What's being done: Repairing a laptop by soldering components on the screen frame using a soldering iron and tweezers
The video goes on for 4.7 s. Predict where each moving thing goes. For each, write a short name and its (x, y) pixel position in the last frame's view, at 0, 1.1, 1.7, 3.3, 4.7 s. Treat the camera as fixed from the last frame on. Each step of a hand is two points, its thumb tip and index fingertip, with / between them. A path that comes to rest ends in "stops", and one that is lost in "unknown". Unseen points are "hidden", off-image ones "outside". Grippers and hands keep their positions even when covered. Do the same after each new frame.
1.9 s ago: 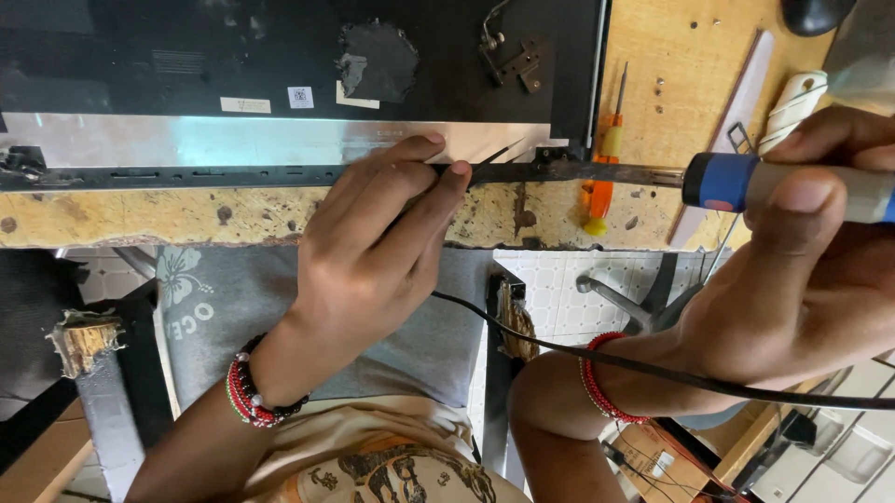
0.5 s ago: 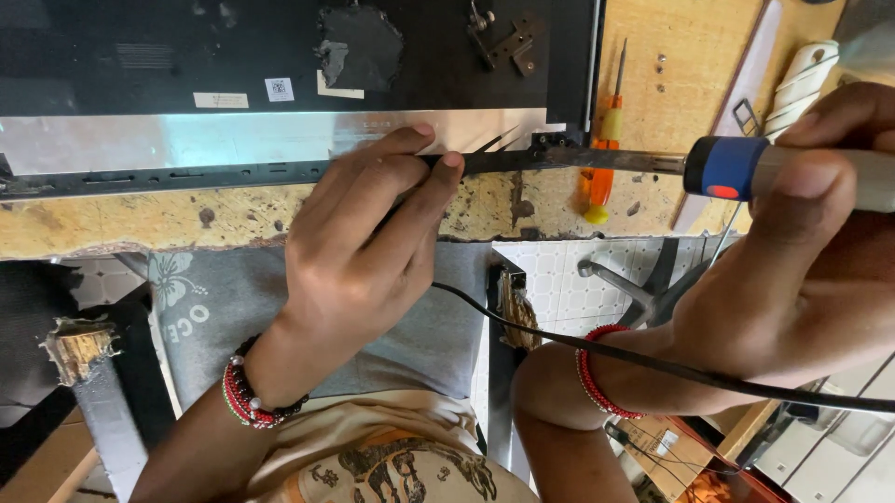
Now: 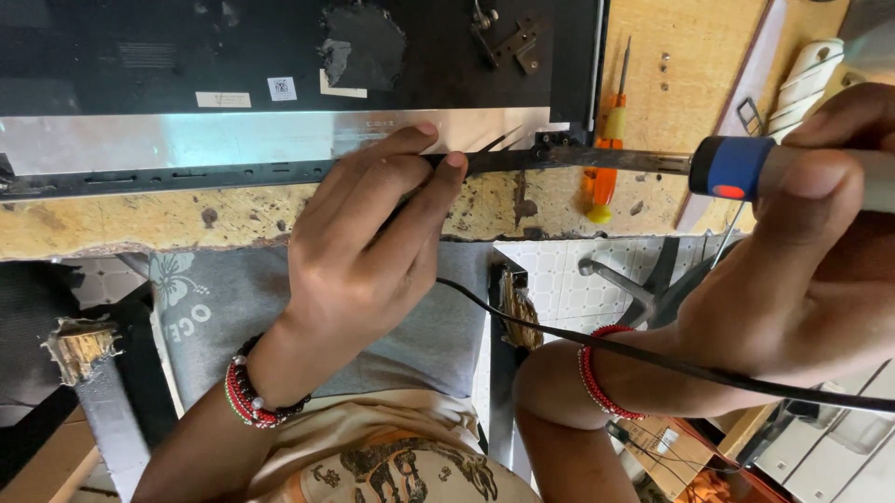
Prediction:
blue and grey soldering iron: (773, 170) (772, 168) (774, 167) (812, 189) (778, 162)
right hand: (843, 152)/(793, 163) (836, 156)/(775, 179) (840, 153)/(792, 147) (881, 201)/(851, 167) (863, 158)/(815, 159)

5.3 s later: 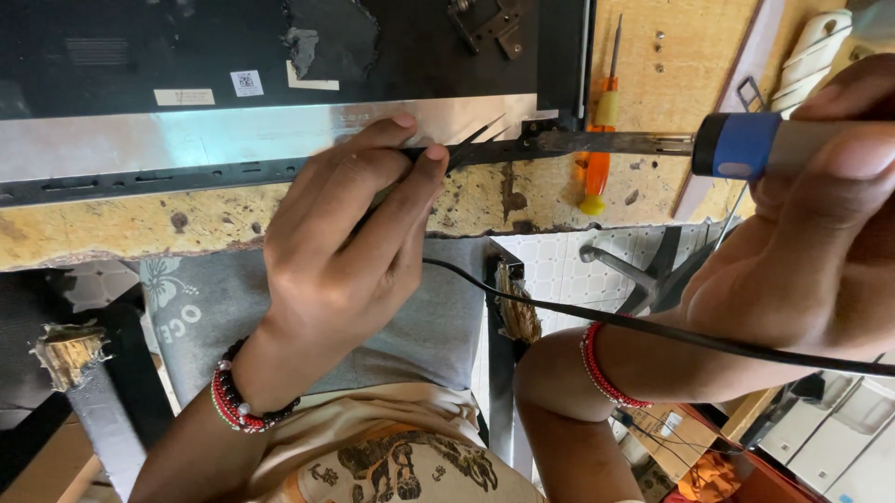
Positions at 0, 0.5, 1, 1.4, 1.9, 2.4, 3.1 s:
blue and grey soldering iron: (780, 147) (782, 148) (789, 153) (778, 155) (772, 159) (775, 157) outside
black tweezers: (415, 154) (414, 155) (414, 155) (414, 155) (413, 154) (415, 155) (243, 3)
left hand: (435, 164)/(438, 155) (437, 165)/(440, 157) (435, 162)/(441, 156) (435, 164)/(439, 156) (434, 163)/(443, 154) (438, 165)/(442, 156) (255, 38)/outside
right hand: (875, 140)/(821, 145) (878, 147)/(813, 138) (871, 161)/(816, 162) (865, 155)/(820, 160) (857, 161)/(808, 161) (855, 154)/(806, 148) outside

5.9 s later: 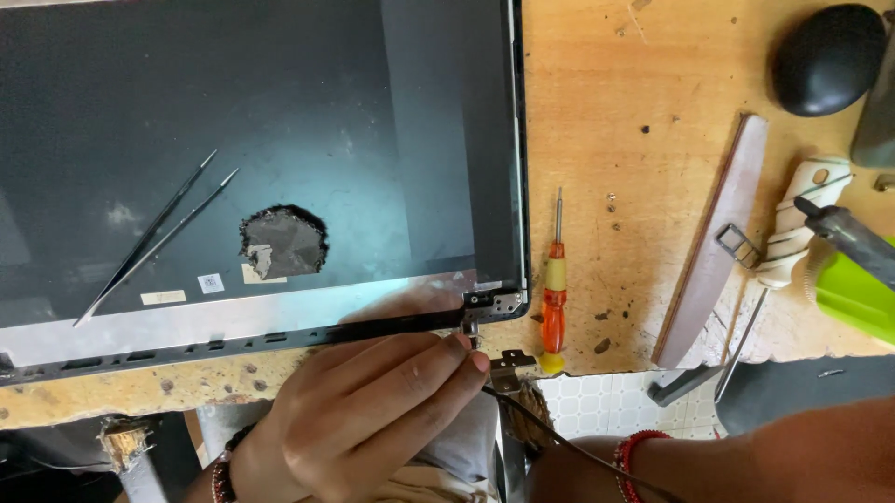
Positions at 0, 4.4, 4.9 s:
metal laptop hinge: (487, 341) (483, 338) (399, 203)
left hand: (472, 395)/(474, 365) (478, 376)/(469, 363) (386, 260)/(381, 230)

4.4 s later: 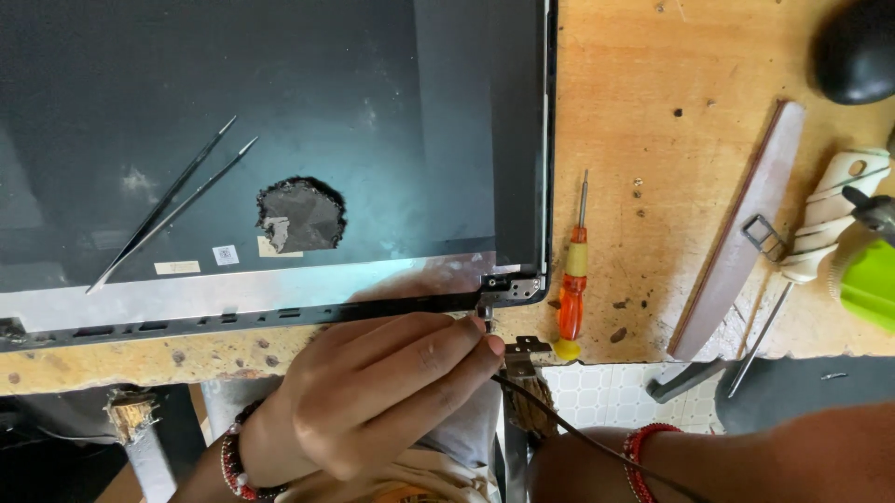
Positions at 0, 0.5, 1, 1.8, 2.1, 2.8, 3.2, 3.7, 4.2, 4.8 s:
blue and grey soldering iron: hidden hidden outside (692, 423) (687, 413) (677, 421) (683, 409) (685, 401) (687, 395) (679, 413)
black tweezers: (171, 210) (171, 210) (118, 205) (369, 319) (371, 319) (373, 322) (374, 321) (377, 319) (378, 318) (385, 313)
metal laptop hinge: (501, 327) (427, 176) (431, 229) stops
left hand: (497, 365)/(488, 351) (409, 242)/(405, 210) (49, 264)/(83, 226) (383, 339)/(386, 338) (386, 340)/(388, 337) (379, 339)/(385, 336) (373, 340)/(387, 333) (376, 337)/(386, 332) (373, 333)/(389, 332) (370, 340)/(391, 335)

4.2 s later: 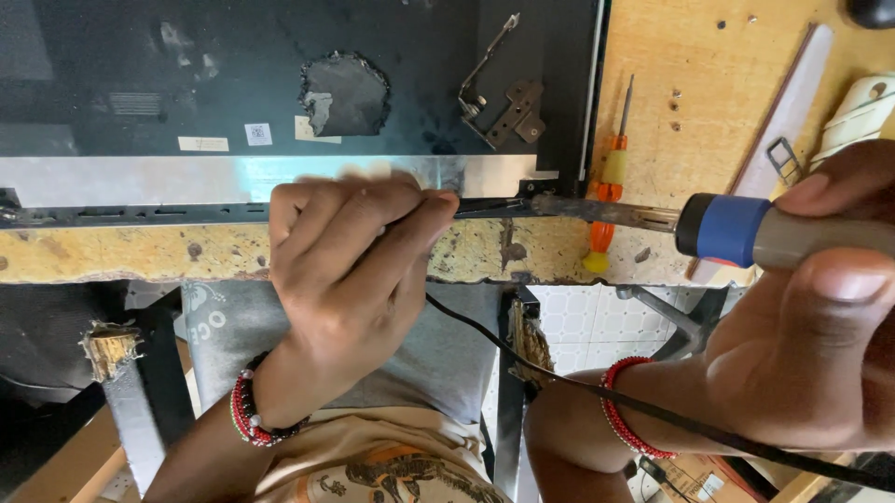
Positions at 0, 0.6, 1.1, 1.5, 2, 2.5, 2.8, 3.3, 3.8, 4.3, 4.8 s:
blue and grey soldering iron: (772, 236) (777, 238) (822, 261) (815, 262) (810, 254) (794, 247) (788, 242) (783, 239) stops
black tweezers: (425, 212) (435, 209) (450, 220) (447, 224) (448, 217) (445, 215) stops
left hand: (441, 201)/(454, 204) (437, 208)/(457, 207) (435, 216)/(465, 219) (438, 217)/(461, 217) (437, 210)/(460, 216) (433, 207)/(459, 212) (436, 206)/(459, 210) stops
right hand: (846, 266)/(860, 217) (864, 269)/(894, 222) (869, 272)/outside (872, 274)/outside (868, 273)/outside (860, 264)/outside (862, 266)/outside (870, 261)/outside (875, 261)/outside (876, 262)/outside (873, 263)/(894, 203)

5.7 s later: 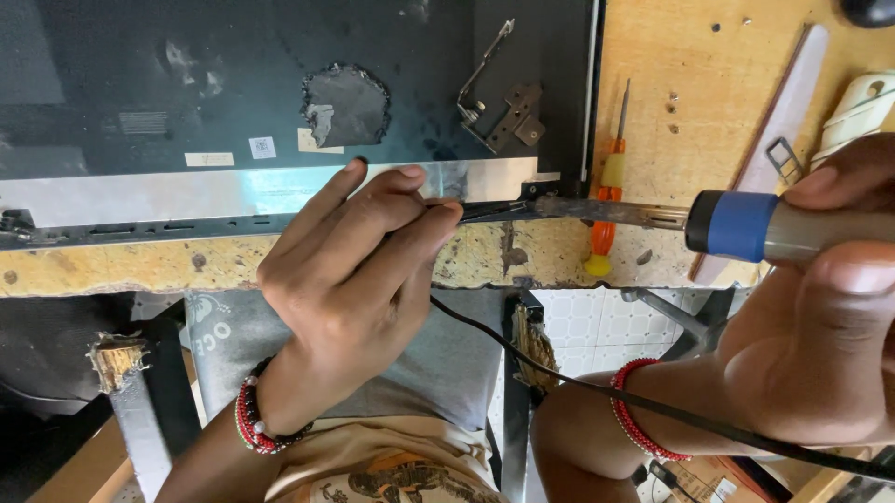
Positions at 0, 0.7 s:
right hand: (835, 262)/(843, 213) (539, 384)/(850, 273)

